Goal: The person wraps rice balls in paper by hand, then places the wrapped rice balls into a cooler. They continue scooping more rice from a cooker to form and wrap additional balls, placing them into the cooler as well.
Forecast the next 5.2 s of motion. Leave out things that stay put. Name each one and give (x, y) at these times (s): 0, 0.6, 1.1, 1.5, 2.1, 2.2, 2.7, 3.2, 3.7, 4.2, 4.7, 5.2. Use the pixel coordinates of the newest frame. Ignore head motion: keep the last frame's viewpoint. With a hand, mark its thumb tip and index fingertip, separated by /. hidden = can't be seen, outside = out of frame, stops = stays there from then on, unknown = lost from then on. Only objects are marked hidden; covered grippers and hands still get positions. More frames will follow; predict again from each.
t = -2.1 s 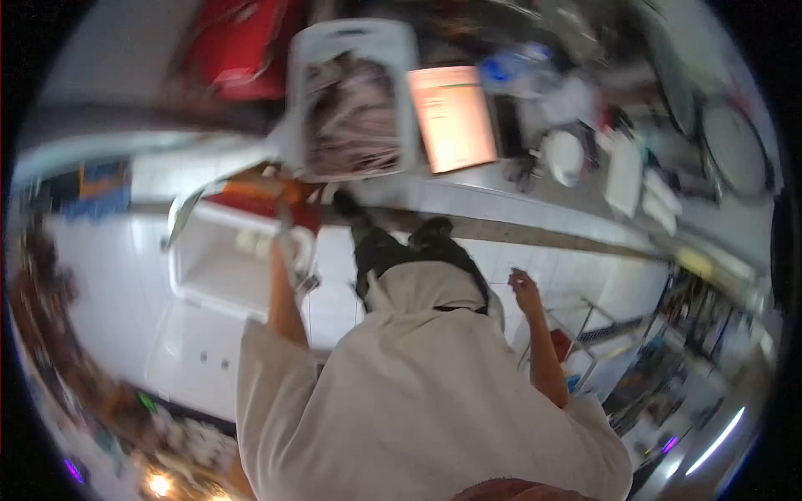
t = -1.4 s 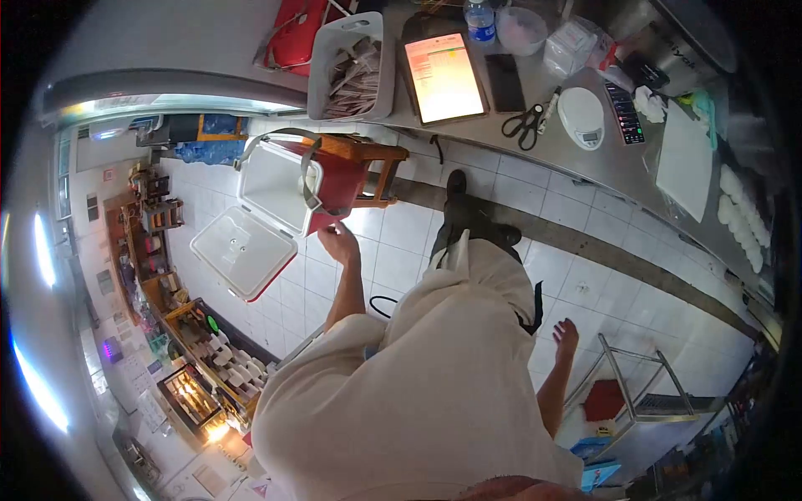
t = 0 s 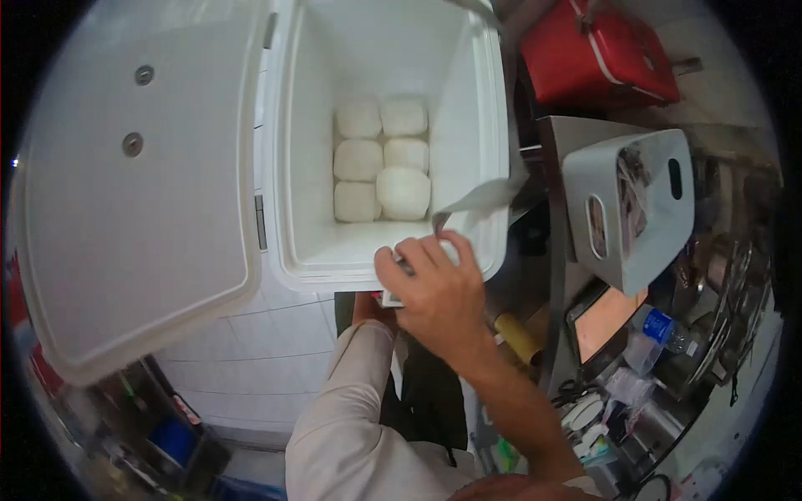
red and white cooler with hinged lid: (386, 148) (433, 402) (454, 461) (459, 481) stops
paper-wrapped rice ball: hidden hidden hidden (538, 491) (538, 491) (538, 491) (541, 490) outside (433, 462) hidden hidden hidden
paper-wrapped rice ball: hidden hidden hidden (534, 497) (534, 497) (534, 497) (536, 496) (532, 488) outside outside (458, 449) (461, 461)
left hand: (367, 278)/(373, 270) (413, 397)/(414, 388) (435, 434)/(434, 427) (444, 443)/(443, 438) outside outside (533, 495)/(546, 492) outside (438, 468)/(442, 454) (456, 470)/(461, 456) (454, 477)/(451, 465) outside
right hand: (405, 282)/(391, 260) (428, 481)/(425, 476) outside outside outside outside outside (530, 497)/(543, 492) outside outside (453, 473)/(450, 467) outside

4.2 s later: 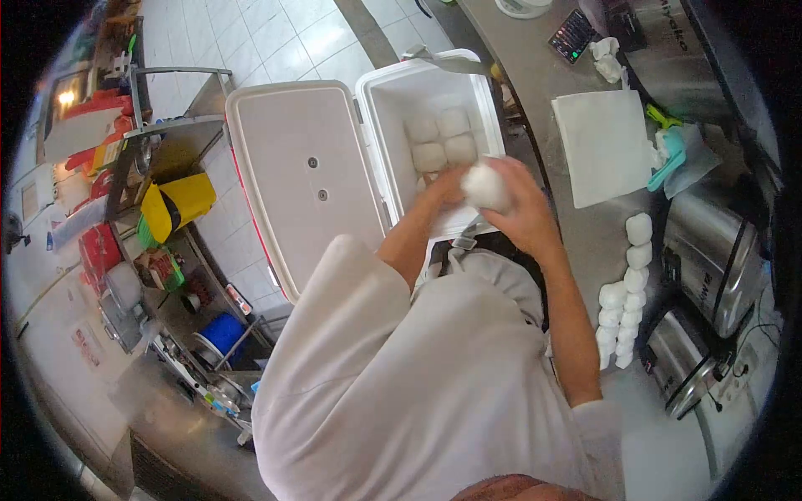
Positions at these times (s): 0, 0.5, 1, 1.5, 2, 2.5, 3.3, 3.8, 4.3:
paper-wrapped rice ball: (485, 187) (459, 155) stops
paper-wrapped rice ball: (639, 228) (639, 228) (639, 228) (631, 233) (432, 138) hidden hidden (421, 157) (421, 157)
paper-wrapped rice ball: (639, 256) (639, 256) (639, 256) (643, 252) (616, 239) (432, 134) (444, 127) stops
paper-wrapped rice ball: (613, 296) (613, 296) (613, 296) (613, 296) (613, 296) (613, 296) (613, 296) (602, 285) (417, 120)
paper-wrapped rice ball: (635, 279) (635, 279) (635, 279) (635, 279) (635, 279) (635, 279) (635, 279) (634, 263) (607, 228)
left hand: (466, 190)/(469, 169) (450, 172)/(443, 156) (558, 198)/(557, 183) (627, 251)/(641, 237) (444, 154)/(429, 125) (440, 167)/(423, 145) (597, 254)/(604, 239) (600, 299)/(611, 275) (423, 135)/(418, 104)
right hand: (488, 210)/(492, 163) (451, 173)/(444, 161) (615, 324)/(628, 322) (636, 260)/(653, 259) (614, 238)/(624, 227) (436, 144)/(420, 123) (606, 310)/(629, 305) (629, 262)/(645, 263) (614, 232)/(613, 213)

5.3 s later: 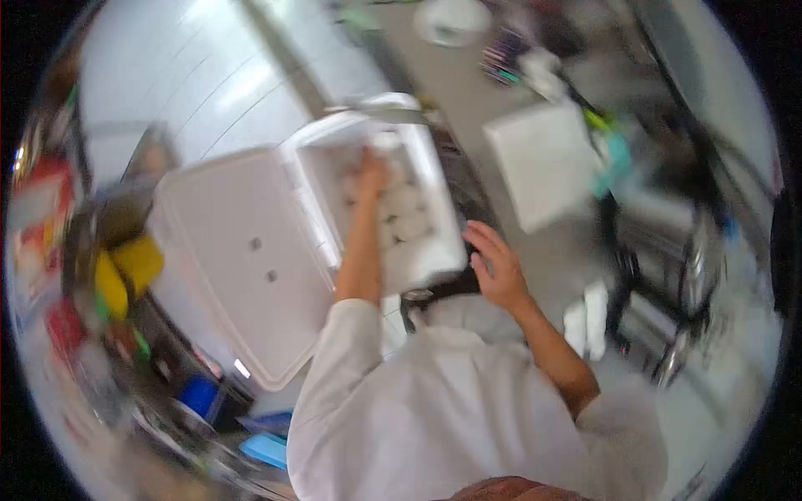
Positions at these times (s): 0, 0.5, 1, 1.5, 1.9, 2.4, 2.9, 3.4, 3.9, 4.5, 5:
paper-wrapped rice ball: (604, 303) (604, 303) (587, 272) (341, 158) (351, 157) (340, 160) stops
paper-wrapped rice ball: (589, 325) (589, 325) (579, 314) (565, 300) (514, 284) (368, 161) (370, 156) (372, 152) stops
paper-wrapped rice ball: (575, 331) (575, 331) (575, 331) (575, 331) (575, 331) (575, 331) (575, 331) (562, 279) (488, 283) (372, 240) (375, 243)
paper-wrapped rice ball: (595, 310) (595, 310) (595, 310) (595, 310) (595, 310) (595, 310) (595, 310) (599, 307) (576, 282) (402, 230) (406, 231)
left hand: (384, 161)/(371, 146) (580, 297)/(598, 276) (593, 272)/(596, 260) (353, 162)/(336, 155) (371, 162)/(358, 167) (371, 166)/(372, 162) (371, 151)/(355, 143) (564, 319)/(583, 308) (497, 298)/(499, 275) (379, 254)/(378, 241) (570, 303)/(581, 288)
right hand: (480, 255)/(472, 231) (589, 287)/(609, 287) (566, 307)/(587, 302) (568, 296)/(576, 284) (510, 299)/(518, 257) (488, 294)/(493, 260) (584, 329)/(597, 333) (595, 310)/(610, 312) (578, 282)/(583, 273) (396, 246)/(392, 239) (582, 334)/(595, 337)

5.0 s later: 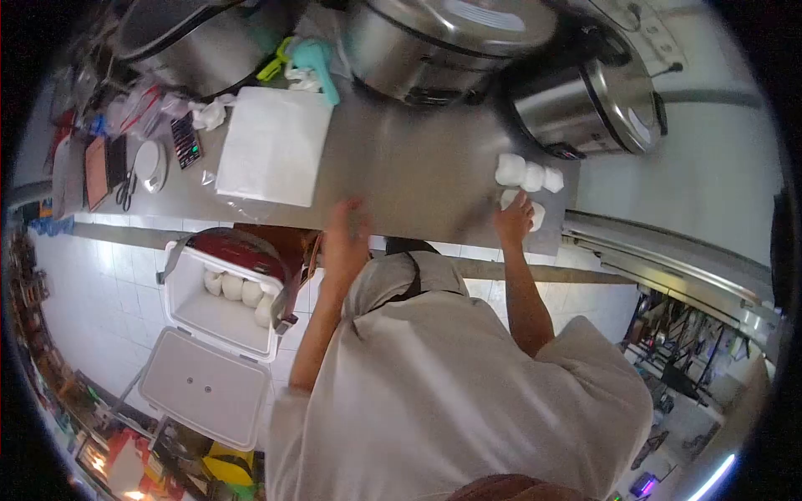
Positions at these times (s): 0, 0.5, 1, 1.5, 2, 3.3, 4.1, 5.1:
red and white cooler with hinged lid: (228, 297) (228, 297) (228, 297) (228, 297) (228, 297) (228, 297) (228, 297) (202, 349)
paper-wrapped rice ball: (511, 200) (443, 203) (229, 301) (265, 307) hidden (261, 317) stops
paper-wrapped rice ball: (510, 169) (504, 163) (293, 233) (244, 283) hidden (230, 292) hidden hidden
paper-wrapped rice ball: (535, 217) (535, 217) (535, 217) (535, 217) (535, 217) (217, 312) hidden hidden
paper-wrapped rice ball: (533, 177) (533, 177) (533, 177) (533, 177) (533, 177) (248, 278) hidden hidden
paper-wrapped rice ball: (553, 180) (553, 180) (553, 180) (553, 180) (553, 180) (553, 180) (553, 180) (191, 314)
left hand: (365, 226)/(359, 205) (456, 226)/(457, 200) (239, 299)/(221, 301) (264, 305)/(253, 304) (252, 305)/(251, 304) (226, 310)/(206, 306) (243, 266)/(226, 260) (234, 431)/(207, 426)
right hand: (493, 205)/(514, 191) (493, 170)/(515, 158) (297, 248)/(284, 222) (248, 287)/(232, 283) (394, 220)/(391, 198) (269, 282)/(240, 262) (476, 181)/(488, 161) (196, 326)/(188, 303)

